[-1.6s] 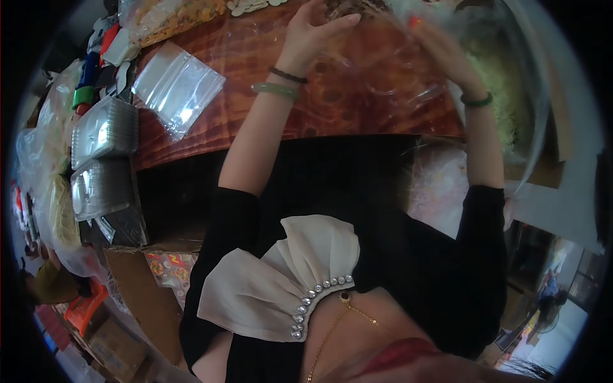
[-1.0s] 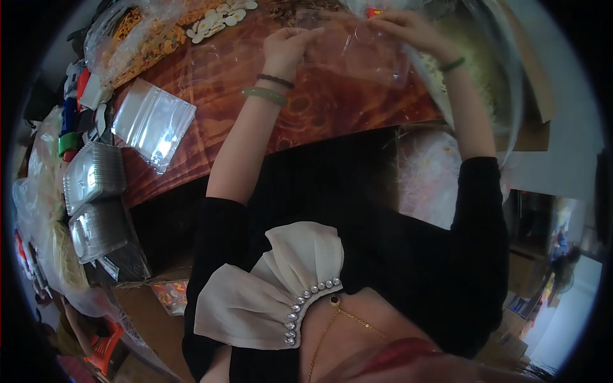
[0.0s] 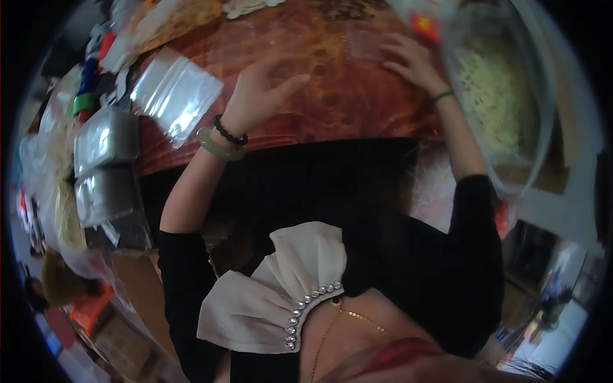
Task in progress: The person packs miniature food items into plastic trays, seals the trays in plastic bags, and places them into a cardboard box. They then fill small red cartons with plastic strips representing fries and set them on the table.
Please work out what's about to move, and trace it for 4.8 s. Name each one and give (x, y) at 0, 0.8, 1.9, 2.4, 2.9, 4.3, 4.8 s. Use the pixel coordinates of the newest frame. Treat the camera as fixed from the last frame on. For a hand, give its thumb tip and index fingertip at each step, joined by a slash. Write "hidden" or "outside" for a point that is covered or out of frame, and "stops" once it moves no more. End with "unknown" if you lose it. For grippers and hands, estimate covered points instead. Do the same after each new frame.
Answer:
clear plastic tray: hidden (85, 220) (87, 222) (66, 191) (230, 49) (294, 125) hidden
clear plastic tray: hidden hidden hidden hidden hidden (167, 129) (237, 58)
left hand: (305, 79)/(297, 59) (93, 220)/(91, 225) (95, 219)/(88, 233) (60, 196)/(66, 164) (219, 37)/(207, 18) (162, 146)/(162, 114) (206, 79)/(228, 39)
right hand: (387, 63)/(384, 44) (96, 225)/(92, 212) (88, 214)/(87, 208) (71, 220)/(68, 208) (237, 45)/(229, 44) (297, 91)/(290, 76) (278, 102)/(271, 83)

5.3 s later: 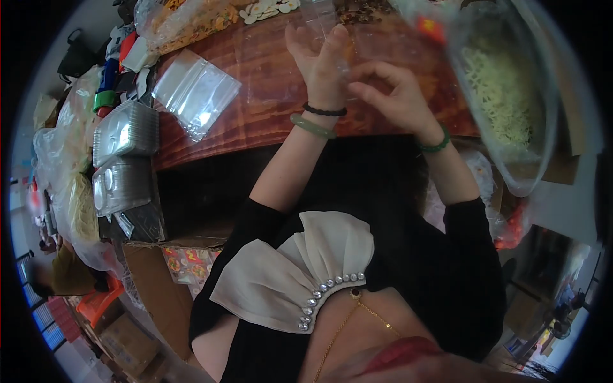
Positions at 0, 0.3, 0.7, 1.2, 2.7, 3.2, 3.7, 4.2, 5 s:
red fry carton: (430, 28) (430, 28) (430, 28) (430, 28) (448, 33) (471, 36) (476, 60) (483, 76) (490, 74)
clear plastic tray: (328, 34) (335, 39) (395, 52) (406, 86) (365, 113) stops
clear plastic tray: hidden hidden (332, 31) (297, 61) (282, 44) stops
left hand: (294, 35)/(305, 14) (305, 30)/(309, 13) (322, 20)/(314, 11) (339, 103)/(334, 57) (450, 48)/(451, 24) (475, 39)/(469, 19) (477, 58)/(473, 57) (486, 77)/(481, 76) (493, 78)/(487, 74)
right hand: (353, 89)/(348, 78) (355, 72)/(350, 63) (431, 31)/(419, 26) (439, 79)/(434, 72) (453, 41)/(453, 42) (487, 71)/(489, 70) (503, 92)/(507, 88) (488, 71)/(490, 68) (493, 82)/(493, 79)

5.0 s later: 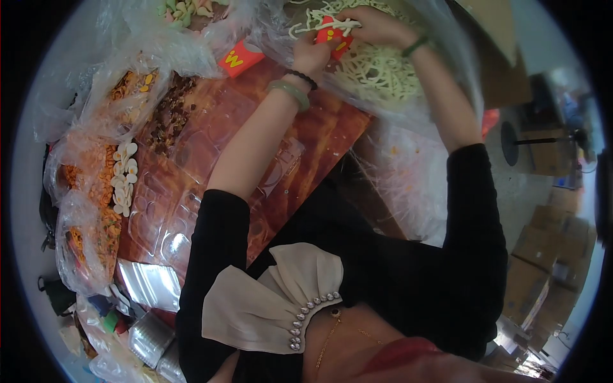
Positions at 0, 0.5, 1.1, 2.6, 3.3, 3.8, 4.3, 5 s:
red fry carton: (333, 37) (336, 38) (336, 46) (334, 46) (337, 47) (340, 48) stops
bunch of pale yellow fry strips: (328, 22) (331, 19) (342, 34) (333, 22) (342, 35) (337, 32) (340, 28) (347, 38)
left hand: (341, 40)/(333, 37) (343, 38)/(334, 29) (340, 47)/(335, 37) (334, 47)/(332, 35) (339, 48)/(336, 38) (344, 49)/(338, 34) stops
right hand: (347, 34)/(346, 28) (350, 25)/(348, 22) (337, 48)/(337, 48) (350, 20)/(348, 18) (347, 38)/(344, 30) (340, 18)/(340, 15) (353, 15)/(353, 6) (342, 37)/(341, 35)

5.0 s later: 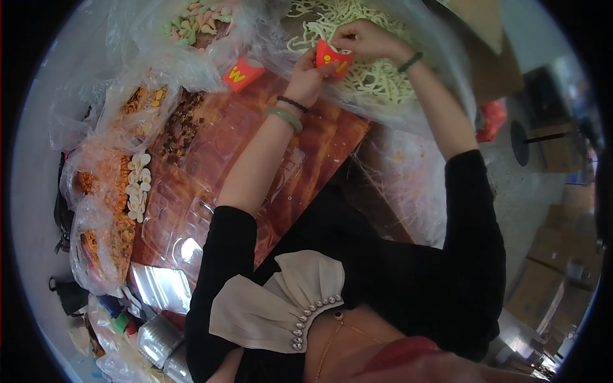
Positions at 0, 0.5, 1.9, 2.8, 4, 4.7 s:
red fry carton: (334, 59) (341, 64) (309, 84) (195, 144) (208, 162) (208, 162)
red fry carton: (242, 74) (242, 74) (242, 74) (242, 74) (256, 67) (285, 40)
bunch of pale yellow fry strips: (339, 48) (339, 43) (314, 69) (190, 130) hidden hidden
left hand: (336, 61)/(332, 48) (341, 65)/(340, 52) (317, 85)/(310, 71) (214, 139)/(203, 122) (258, 80)/(236, 51) (273, 53)/(251, 33)
right hand: (334, 47)/(334, 45) (329, 21)/(325, 20) (320, 81)/(313, 78) (207, 139)/(205, 130) (263, 73)/(265, 69) (318, 38)/(321, 34)

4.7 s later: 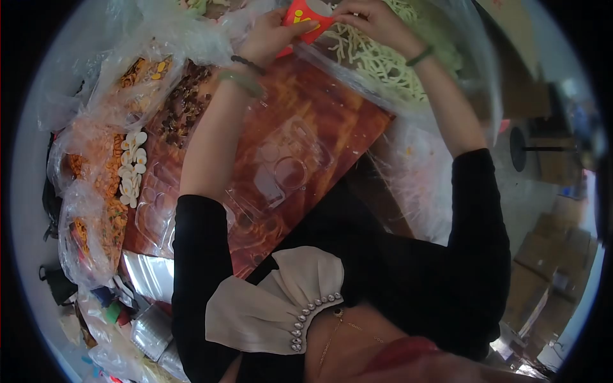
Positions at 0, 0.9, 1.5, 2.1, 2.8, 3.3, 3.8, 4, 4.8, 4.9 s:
red fry carton: (307, 19) (345, 49) (364, 57) (362, 44) (359, 39) (365, 39) (360, 35) (364, 34) (339, 52) (328, 51)
bunch of pale yellow fry strips: hidden hidden hidden (371, 30) (381, 43) (378, 26) (372, 20) (377, 22) (349, 40) (334, 36)
left hand: (302, 30)/(278, 6) (357, 55)/(352, 46) (375, 63)/(367, 56) (378, 48)/(369, 41) (378, 45)/(366, 31) (379, 45)/(370, 31) (375, 39)/(369, 25) (377, 41)/(371, 26) (355, 62)/(347, 46) (346, 64)/(336, 49)
right hand: (347, 22)/(350, 18) (381, 41)/(385, 35) (381, 40)/(379, 30) (387, 38)/(378, 25) (375, 35)/(370, 29) (383, 27)/(378, 19) (388, 27)/(389, 27) (397, 30)/(399, 34) (362, 42)/(360, 30) (349, 49)/(344, 39)

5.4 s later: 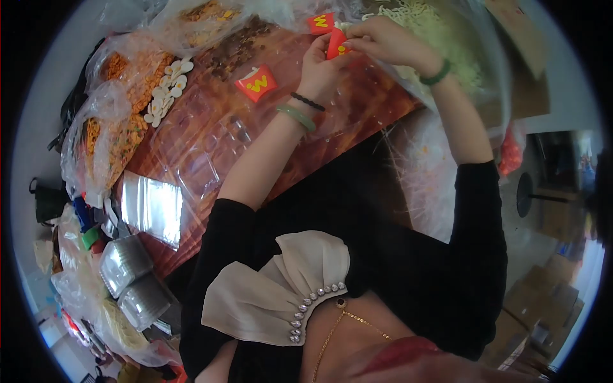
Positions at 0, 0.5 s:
red fry carton: (337, 44) (286, 132)
left hand: (352, 52)/(342, 36) (299, 146)/(254, 104)
right hand: (350, 45)/(351, 41) (281, 119)/(277, 115)

